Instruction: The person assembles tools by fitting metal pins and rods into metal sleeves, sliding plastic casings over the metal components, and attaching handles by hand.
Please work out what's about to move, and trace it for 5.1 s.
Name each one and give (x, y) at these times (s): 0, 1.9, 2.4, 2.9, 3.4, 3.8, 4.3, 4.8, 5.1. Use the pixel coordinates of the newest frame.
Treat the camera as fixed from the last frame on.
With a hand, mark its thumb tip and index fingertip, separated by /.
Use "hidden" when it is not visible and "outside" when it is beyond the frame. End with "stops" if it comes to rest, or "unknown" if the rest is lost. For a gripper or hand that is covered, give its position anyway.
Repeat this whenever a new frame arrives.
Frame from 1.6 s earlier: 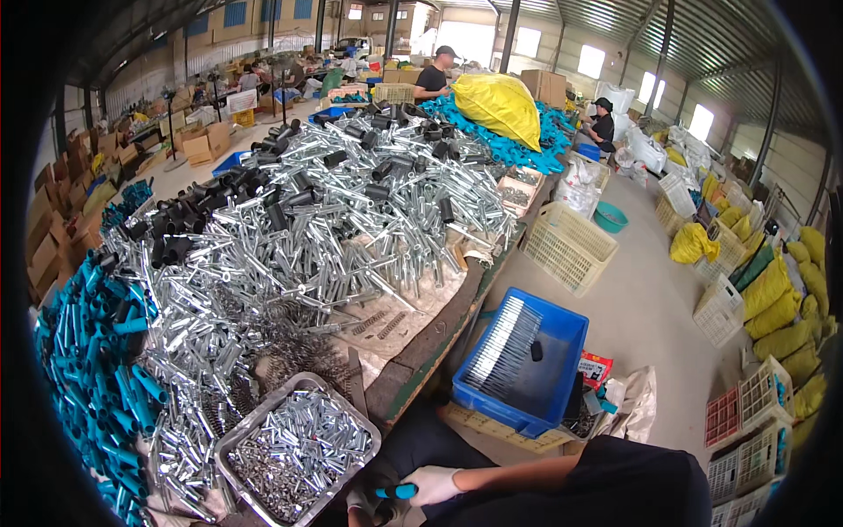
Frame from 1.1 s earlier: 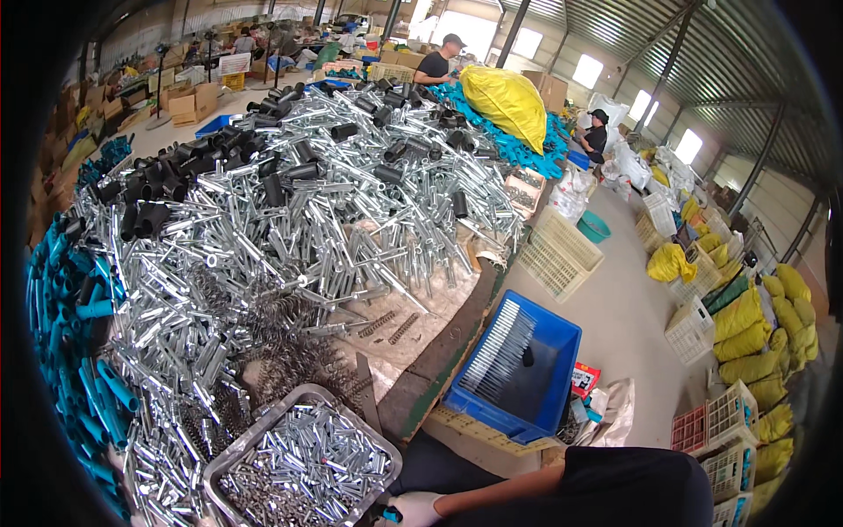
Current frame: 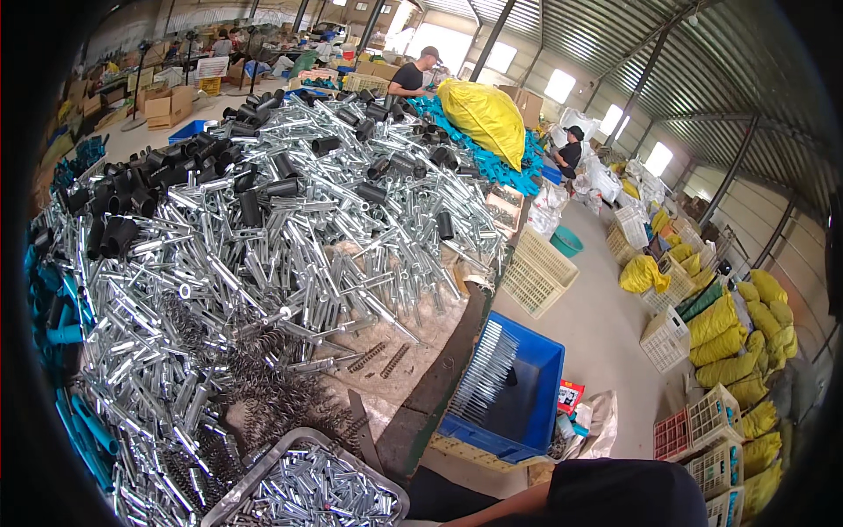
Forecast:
left hand: (341, 474)/(348, 472) (316, 518)/(323, 517) stops

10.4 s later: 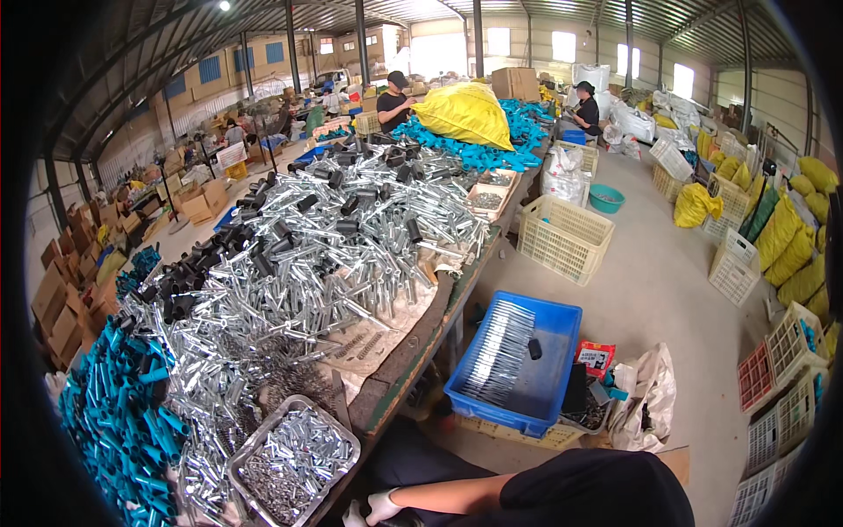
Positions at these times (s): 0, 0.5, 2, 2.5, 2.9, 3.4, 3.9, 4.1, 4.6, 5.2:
left hand: (358, 486)/(363, 483) (354, 502)/(360, 499) (354, 499)/(361, 498) (349, 501)/(360, 499) (346, 501)/(356, 498) (357, 498)/(364, 498) (366, 497)/(370, 497) (366, 499)/(370, 499) (362, 498)/(367, 500) (360, 499)/(365, 506)
right hand: (368, 524)/(376, 515) (369, 525)/(382, 516) (373, 525)/(382, 518) (370, 526)/(376, 520) (350, 501)/(356, 499) (365, 497)/(373, 501) (360, 492)/(366, 497) stops

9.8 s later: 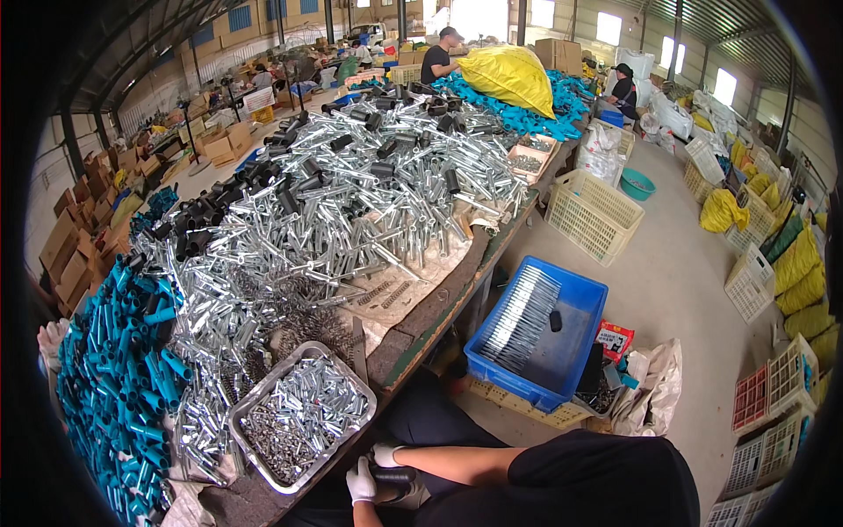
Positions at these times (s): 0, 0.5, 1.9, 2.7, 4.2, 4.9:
teal and black handled tool: (391, 474) (391, 474) hidden (426, 445) hidden hidden
left hand: (363, 458)/(367, 457) (363, 458)/(367, 456) (422, 466)/(408, 453) (424, 456)/(412, 457) unknown
right hand: (365, 459)/(372, 457) (366, 458)/(370, 456) (374, 483)/(375, 470) (402, 442)/(403, 452) (386, 452)/(388, 460) (387, 325)/(376, 323)

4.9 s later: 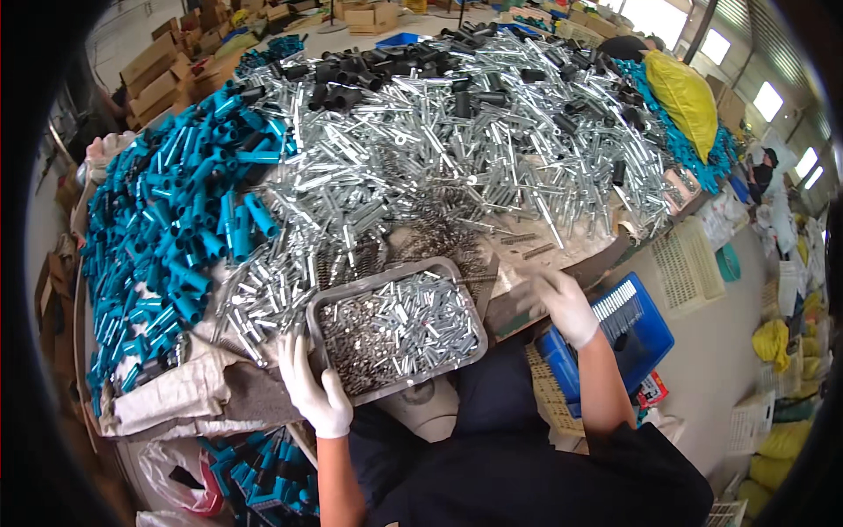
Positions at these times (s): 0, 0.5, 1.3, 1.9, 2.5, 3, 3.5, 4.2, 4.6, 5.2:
silver metal sleeve: hidden hidden (302, 337) (377, 330) (426, 366) (372, 355) (354, 348) (331, 335) (332, 339) (456, 362)
long silver metal pin: hidden hidden hidden (426, 332) (420, 357) (416, 380) hidden hidden hidden hidden
left hand: (326, 369)/(300, 339) (325, 374)/(312, 347) (331, 375)/(322, 354) (377, 373)/(370, 337) (435, 379)/(428, 382) (393, 361)/(381, 335) (366, 354)/(368, 358) (334, 340)/(340, 345) (339, 344)/(347, 345) (469, 378)/(457, 377)
right hand: (533, 282)/(518, 273) (521, 213)/(521, 208) (536, 143)/(533, 145) (451, 335)/(423, 334) (443, 325)/(426, 332) (423, 388)/(402, 377) (568, 332)/(560, 333) (586, 336)/(591, 331) (585, 335)/(591, 333) (498, 341)/(489, 339)

